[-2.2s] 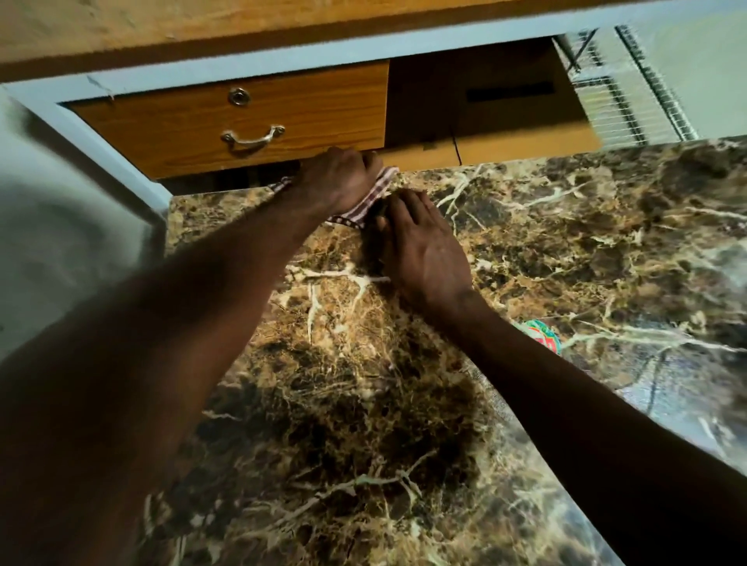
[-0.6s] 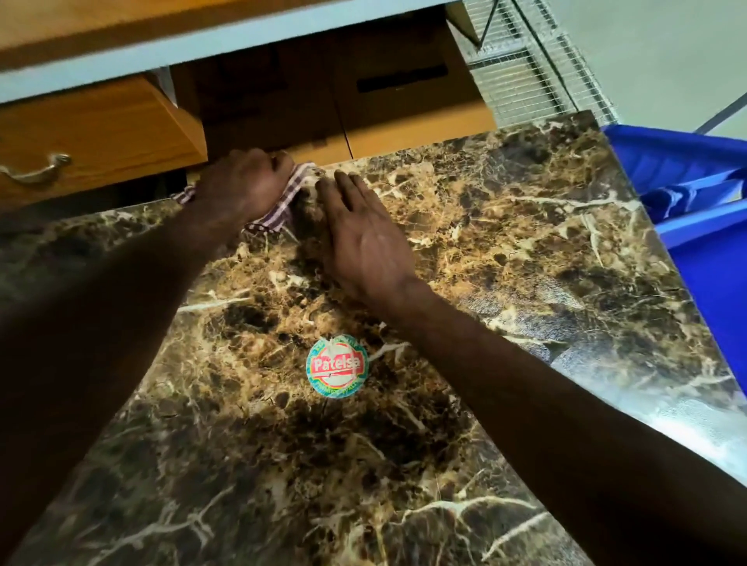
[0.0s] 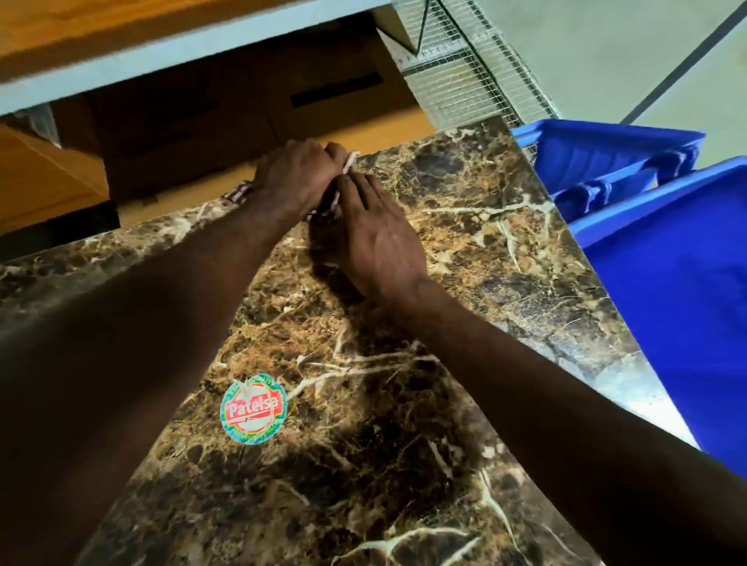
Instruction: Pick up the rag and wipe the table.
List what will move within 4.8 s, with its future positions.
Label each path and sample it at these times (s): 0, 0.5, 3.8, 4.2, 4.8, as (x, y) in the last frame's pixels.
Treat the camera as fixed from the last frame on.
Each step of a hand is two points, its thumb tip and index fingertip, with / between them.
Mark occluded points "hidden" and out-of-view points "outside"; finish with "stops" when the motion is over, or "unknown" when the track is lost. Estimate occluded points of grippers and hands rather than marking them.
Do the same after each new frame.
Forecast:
maroon and white checkered rag: (313, 198) (356, 175) hidden hidden (103, 528)
left hand: (325, 162)/(322, 168) (372, 157)/(371, 149) unknown
right hand: (331, 227)/(350, 171) (390, 188)/(400, 152) unknown

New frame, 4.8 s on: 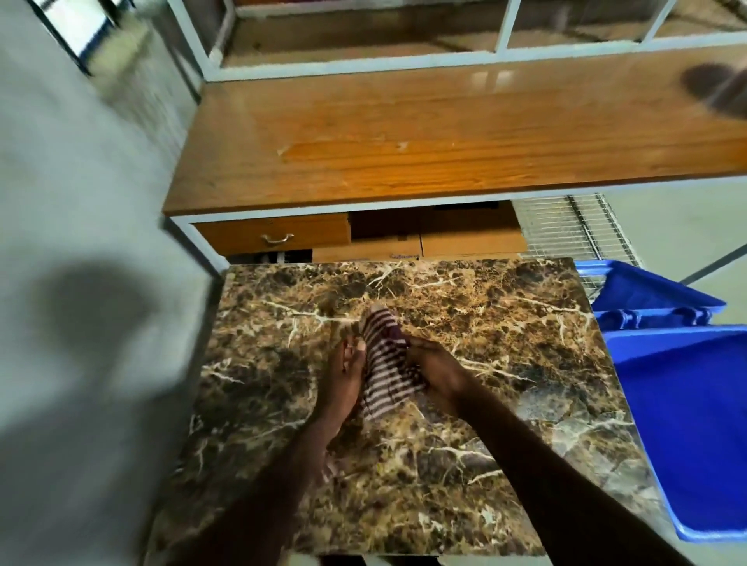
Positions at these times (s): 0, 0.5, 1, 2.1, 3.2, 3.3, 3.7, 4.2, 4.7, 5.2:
maroon and white checkered rag: (386, 364) (306, 345) (257, 335) (264, 322) (180, 369) (162, 374) (67, 434) outside outside outside
left hand: (364, 342)/(355, 330) (270, 308)/(263, 281) (169, 310)/(187, 285) (187, 330)/(173, 313) (195, 380)/(173, 343) (169, 389)/(158, 358) (55, 454)/(59, 428) outside outside outside
right hand: (403, 357)/(387, 351) (329, 291)/(315, 301) (299, 311)/(295, 281) (328, 265)/(313, 273) (192, 385)/(170, 346) (169, 412)/(149, 367) (72, 495)/(59, 454) outside outside outside

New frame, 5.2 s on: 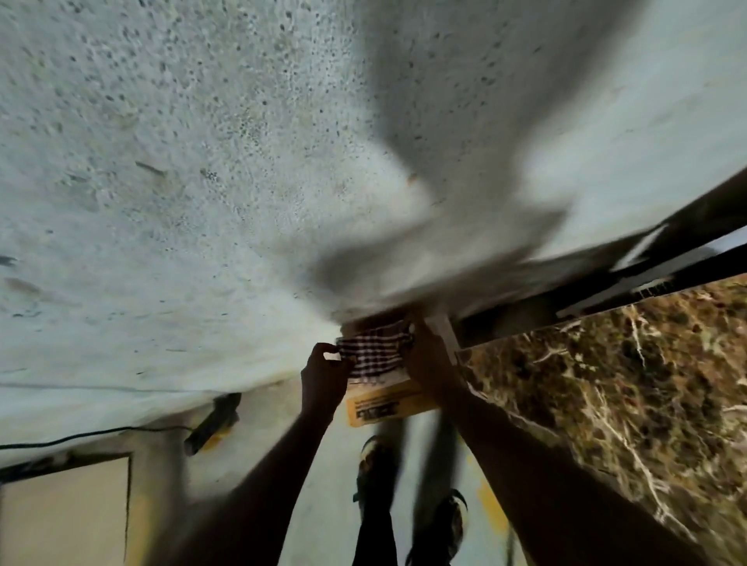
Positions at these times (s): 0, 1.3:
right hand: (404, 338)/(413, 310) (376, 361)/(384, 337)

